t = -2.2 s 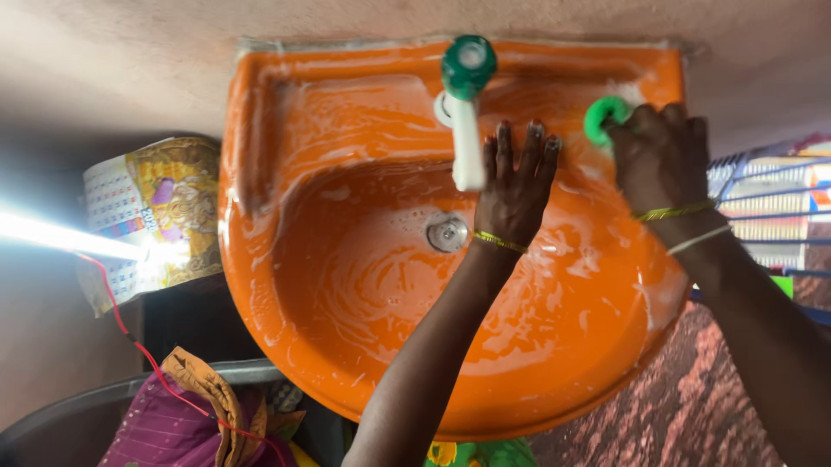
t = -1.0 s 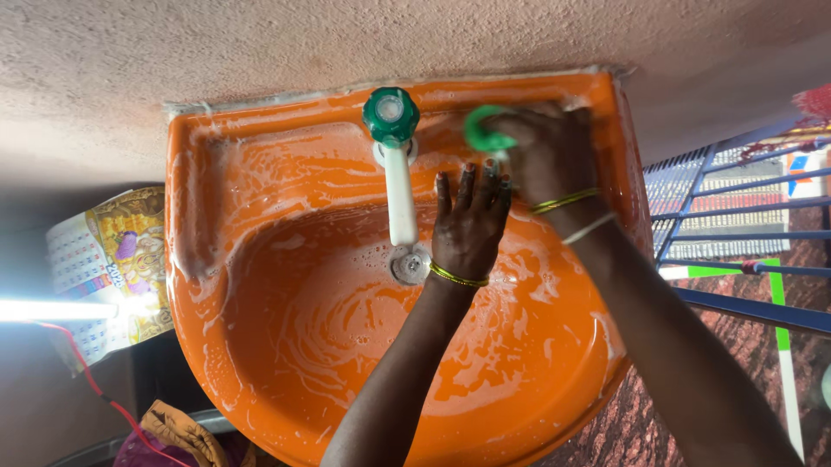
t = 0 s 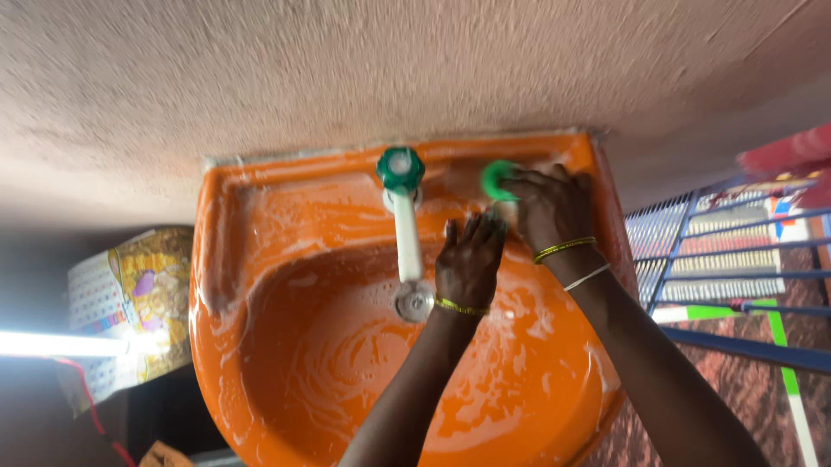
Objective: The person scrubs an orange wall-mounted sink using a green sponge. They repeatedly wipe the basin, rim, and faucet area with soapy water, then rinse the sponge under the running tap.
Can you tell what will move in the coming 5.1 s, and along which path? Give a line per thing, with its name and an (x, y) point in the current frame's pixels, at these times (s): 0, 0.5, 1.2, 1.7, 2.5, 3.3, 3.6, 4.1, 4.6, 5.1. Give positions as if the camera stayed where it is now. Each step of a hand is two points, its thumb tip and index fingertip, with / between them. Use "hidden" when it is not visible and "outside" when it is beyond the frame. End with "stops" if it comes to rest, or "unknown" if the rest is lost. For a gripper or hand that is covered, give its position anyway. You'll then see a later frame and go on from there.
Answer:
green scrubbing sponge: (500, 180) (534, 191) (522, 171) (484, 173) (522, 192) (481, 264) (503, 303) (526, 385) (520, 385) (471, 434)
left hand: (488, 246)/(497, 220) (486, 240)/(495, 219) (490, 239)/(499, 221) (493, 234)/(497, 221) (489, 237)/(492, 225) (394, 292)/(388, 245) (499, 369)/(482, 319) (524, 455)/(519, 454) outside/(484, 458) outside
right hand: (526, 204)/(509, 190) (539, 216)/(534, 198) (520, 188)/(520, 171) (505, 188)/(493, 171) (543, 209)/(523, 189) (502, 285)/(484, 273) (520, 307)/(504, 305) (542, 386)/(523, 382) (538, 391)/(520, 387) (500, 440)/(474, 434)

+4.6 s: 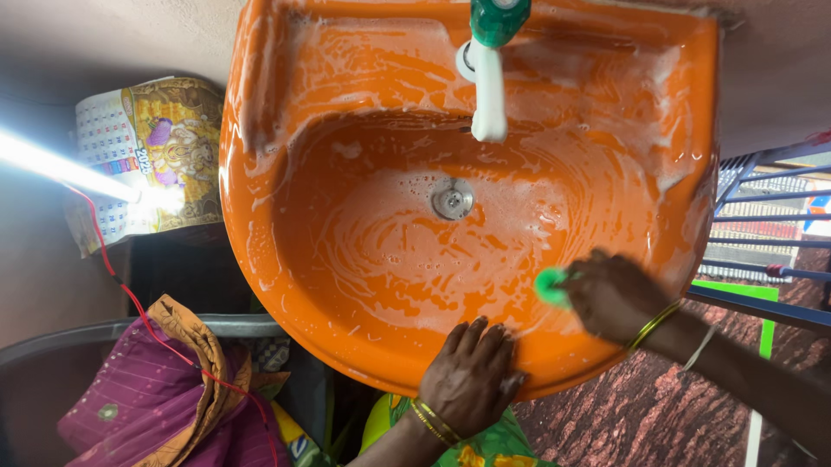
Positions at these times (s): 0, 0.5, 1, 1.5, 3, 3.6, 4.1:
green scrubbing sponge: (553, 287) (491, 323) (449, 329) (432, 284) (333, 230) (311, 255) (300, 174)
left hand: (520, 376)/(509, 339) (494, 386)/(493, 369) (488, 385)/(483, 373) (446, 366)/(438, 360) (380, 335)/(368, 335) stops
right hand: (572, 294)/(552, 289) (520, 333)/(493, 324) (480, 327)/(468, 322) (444, 282)/(438, 279) (353, 235)/(340, 229) (330, 248)/(315, 237) (311, 187)/(309, 164)

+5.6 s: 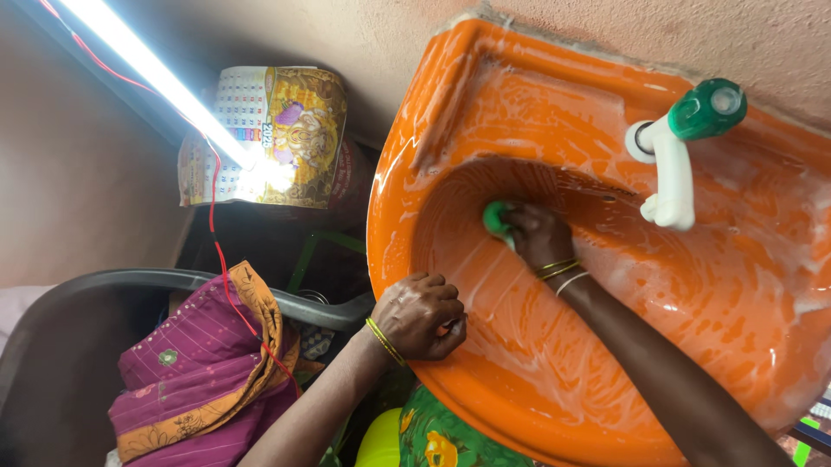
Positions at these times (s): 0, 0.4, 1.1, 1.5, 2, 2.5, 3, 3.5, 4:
green scrubbing sponge: (497, 219) (489, 219) (421, 180) (395, 210) (382, 201) (476, 130) (505, 139) (573, 198) (599, 220)
left hand: (462, 320)/(445, 324) (460, 318)/(445, 323) (461, 319)/(443, 324) (456, 310)/(444, 318) (459, 311)/(447, 319) (462, 307)/(453, 314) (457, 305)/(444, 314) (457, 307)/(441, 317) (482, 363)/(469, 366)
right hand: (505, 233)/(499, 225) (486, 238)/(487, 223) (436, 205)/(398, 191) (418, 236)/(378, 219) (405, 209)/(376, 198) (483, 162)/(487, 113) (500, 175)/(515, 131) (588, 220)/(561, 200) (609, 252)/(578, 232)

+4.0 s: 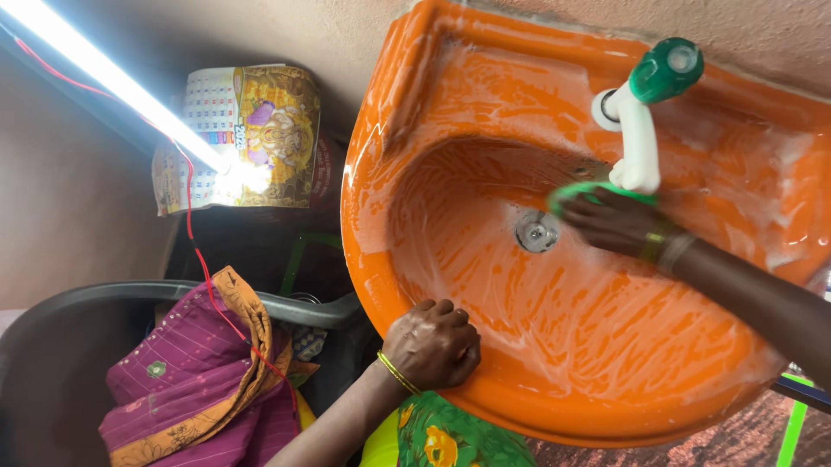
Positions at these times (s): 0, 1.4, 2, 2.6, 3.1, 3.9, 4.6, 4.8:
green scrubbing sponge: (580, 196) (614, 353) (649, 386) (617, 405) (535, 410) (407, 341) (464, 371) (565, 398)
left hand: (472, 344)/(460, 348) (491, 346)/(487, 310) (617, 412)/(600, 397) (589, 426)/(593, 391) (512, 413)/(498, 379) (420, 392)/(365, 345) (458, 365)/(416, 324) (503, 395)/(472, 350)
right hand: (592, 227)/(561, 210) (634, 370)/(618, 365) (688, 392)/(658, 375) (630, 424)/(629, 400) (535, 438)/(538, 408) (417, 384)/(401, 333) (481, 407)/(468, 367) (588, 419)/(565, 385)

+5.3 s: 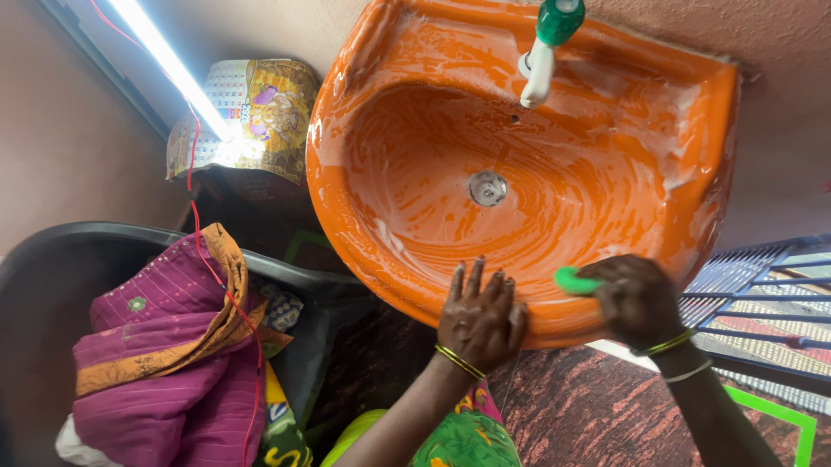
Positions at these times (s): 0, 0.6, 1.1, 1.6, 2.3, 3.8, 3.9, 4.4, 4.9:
green scrubbing sponge: (578, 280) (633, 255) (653, 232) (683, 197) (627, 271) (641, 212) (620, 201) (525, 188) (517, 168)
left hand: (522, 305)/(507, 275) (625, 331)/(580, 275) (629, 329)/(583, 277) (630, 331)/(581, 276) (636, 326)/(584, 274) (627, 316)/(594, 272) (600, 287)/(565, 292) (556, 39)/outside (594, 23)/(573, 3)
right hand: (603, 283)/(584, 278) (659, 247)/(632, 250) (666, 236)/(642, 229) (714, 212)/(679, 196) (660, 287)/(624, 275) (668, 217)/(642, 210) (651, 208)/(624, 201) (517, 140)/(501, 151) (540, 109)/(530, 106)

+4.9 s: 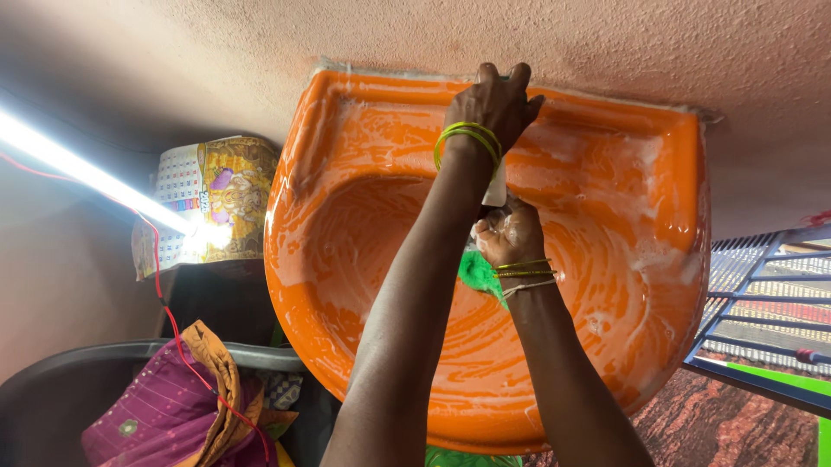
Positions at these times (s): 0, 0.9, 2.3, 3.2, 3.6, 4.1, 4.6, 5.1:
left hand: (541, 100)/(515, 80) (532, 107)/(489, 70) (462, 188)/(479, 188) (458, 204)/(481, 186) (457, 201)/(476, 187) (565, 185)/(564, 157) (463, 202)/(474, 188) (462, 196)/(482, 188)
right hand: (503, 184)/(491, 182) (508, 205)/(502, 188) (511, 194)/(492, 190) (533, 186)/(515, 178) (508, 185)/(487, 182) (604, 165)/(594, 145) (511, 178)/(514, 143) (513, 191)/(494, 189)

